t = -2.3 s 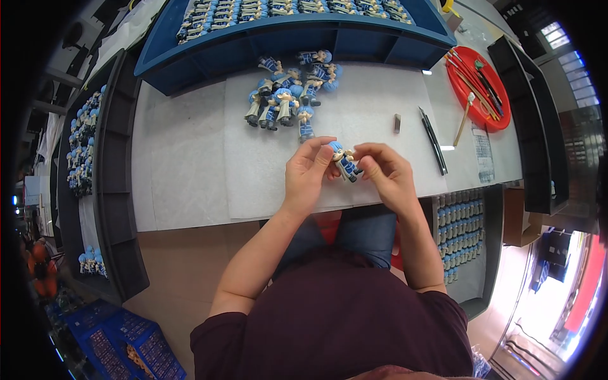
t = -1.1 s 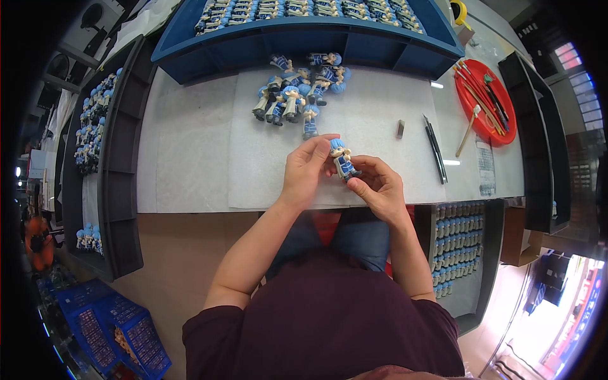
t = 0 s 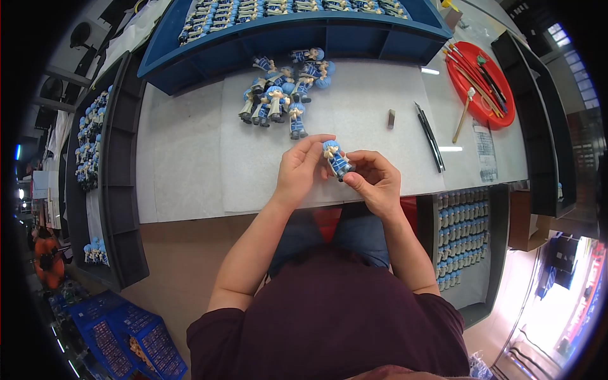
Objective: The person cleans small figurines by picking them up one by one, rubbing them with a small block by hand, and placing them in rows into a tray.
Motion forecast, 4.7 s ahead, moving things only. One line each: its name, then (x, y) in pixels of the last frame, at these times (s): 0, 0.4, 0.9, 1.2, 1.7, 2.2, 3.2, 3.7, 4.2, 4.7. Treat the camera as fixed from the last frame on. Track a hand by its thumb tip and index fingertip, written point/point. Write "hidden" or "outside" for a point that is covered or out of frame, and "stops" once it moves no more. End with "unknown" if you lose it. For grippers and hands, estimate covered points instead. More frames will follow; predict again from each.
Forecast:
blue-haired figurine: (336, 160) (338, 157) (338, 156) (336, 157) (337, 156) (344, 160) (341, 167) (348, 168) stops
small red and gray block: (390, 119) (390, 119) (390, 119) (390, 119) (390, 119) (390, 119) (355, 159) (364, 165) (358, 163) (357, 164)
left hand: (320, 142)/(335, 137) (317, 141)/(330, 135) (321, 147)/(327, 134) (325, 156)/(325, 136) (325, 157)/(326, 136) (341, 169)/(343, 151) (348, 177)/(344, 165) (349, 184)/(349, 160) stops
right hand: (343, 178)/(347, 155) (351, 169)/(349, 153) (349, 172)/(354, 150) (362, 169)/(356, 149) (358, 163)/(355, 148) (371, 153)/(378, 132) (360, 162)/(361, 153) (369, 167)/(374, 156) (364, 162)/(374, 161) (362, 164)/(371, 163)

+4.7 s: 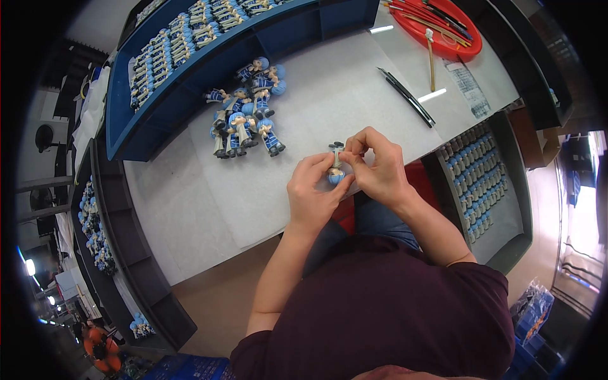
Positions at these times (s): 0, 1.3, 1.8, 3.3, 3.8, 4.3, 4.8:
blue-haired figurine: (336, 163) (335, 165) (335, 165) (334, 165) (335, 166) (330, 159) (473, 144)
small red and gray block: (343, 155) (339, 158) (338, 161) (342, 158) (346, 147) (348, 88) (348, 88)
left hand: (347, 177)/(333, 156) (343, 174)/(332, 155) (343, 175)/(331, 155) (344, 176)/(331, 156) (342, 174)/(331, 155) (341, 176)/(329, 153) (361, 187)/(345, 151)
right hand: (347, 154)/(355, 150) (345, 149)/(357, 149) (341, 160)/(353, 157) (343, 159)/(354, 156) (347, 146)/(360, 144) (346, 130)/(341, 109) (477, 151)/(485, 141)

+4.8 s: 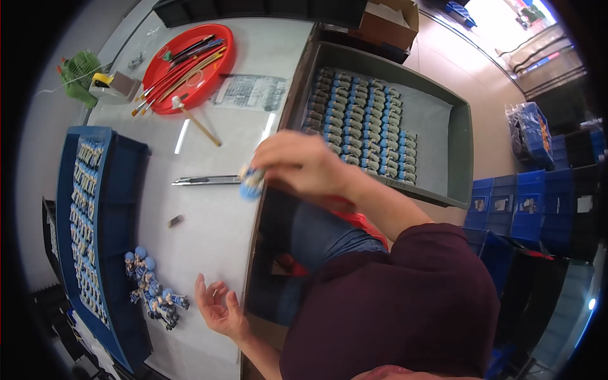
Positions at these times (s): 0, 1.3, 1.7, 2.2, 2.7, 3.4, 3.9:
blue-haired figurine: (175, 299) (175, 299) (175, 299) (183, 289) (188, 285) (189, 292) (191, 287)
left hand: (232, 291)/(201, 281) (210, 295)/(203, 291) (188, 310)/(178, 311) (189, 310)/(185, 303) (172, 307)/(169, 295) (173, 311)/(168, 300) (176, 308)/(170, 295)
right hand: (270, 174)/(258, 164) (373, 84)/(373, 69) (207, 290)/(190, 288) (199, 305)/(180, 298) (201, 307)/(190, 294) (196, 307)/(180, 293) (201, 300)/(177, 285)

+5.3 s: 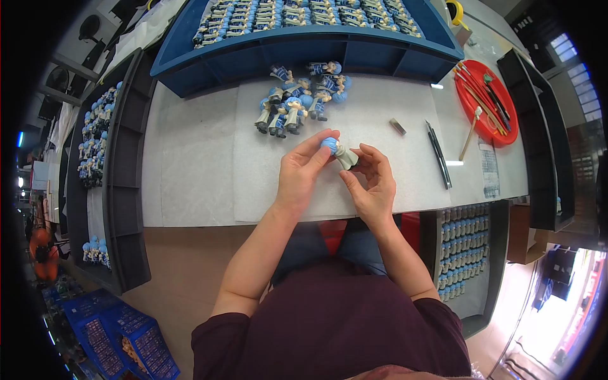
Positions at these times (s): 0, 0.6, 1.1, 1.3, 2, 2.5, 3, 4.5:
blue-haired figurine: (339, 153) (341, 156) (343, 156) (347, 159) (348, 172) (351, 177) stops
small red and gray block: (398, 126) (398, 126) (398, 126) (398, 126) (400, 130) (369, 166) (373, 166) (375, 166)
left hand: (327, 148)/(331, 130) (329, 155)/(330, 137) (335, 158)/(333, 138) (347, 165)/(346, 142) (356, 175)/(349, 163) (357, 179)/(352, 169) (359, 182)/(358, 172) (354, 181)/(350, 172)
right hand: (343, 174)/(361, 146) (343, 176)/(360, 147) (351, 169)/(359, 149) (354, 168)/(361, 150) (399, 132)/(399, 127) (375, 170)/(373, 160) (378, 166)/(386, 157) (378, 163)/(392, 166)

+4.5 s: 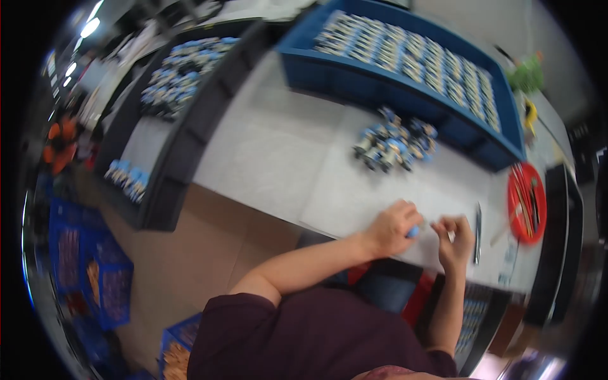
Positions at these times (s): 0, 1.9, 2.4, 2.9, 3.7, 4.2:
blue-haired figurine: (414, 230) hidden (418, 233) (426, 242) (449, 362) (451, 361)

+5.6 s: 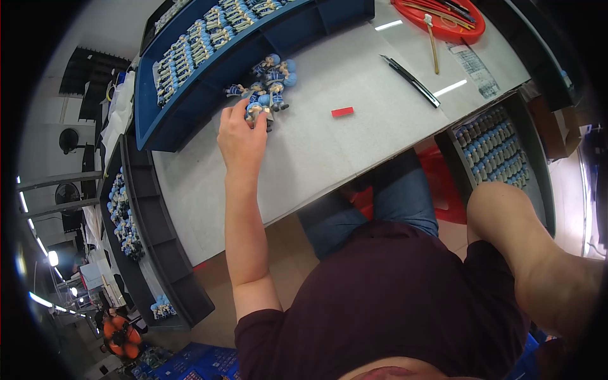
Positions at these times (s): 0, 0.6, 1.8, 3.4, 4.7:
blue-haired figurine: (257, 113) (294, 126) (331, 117) (348, 128) (523, 196)
left hand: (262, 114)/(248, 102) (286, 131)/(285, 103) (307, 116)/(317, 103) (327, 131)/(326, 119) (340, 130)/(338, 119)
right hand: (582, 294)/(577, 289) (587, 287)/(583, 283) (348, 125)/(346, 108) (345, 143)/(346, 125) (523, 201)/(526, 197)

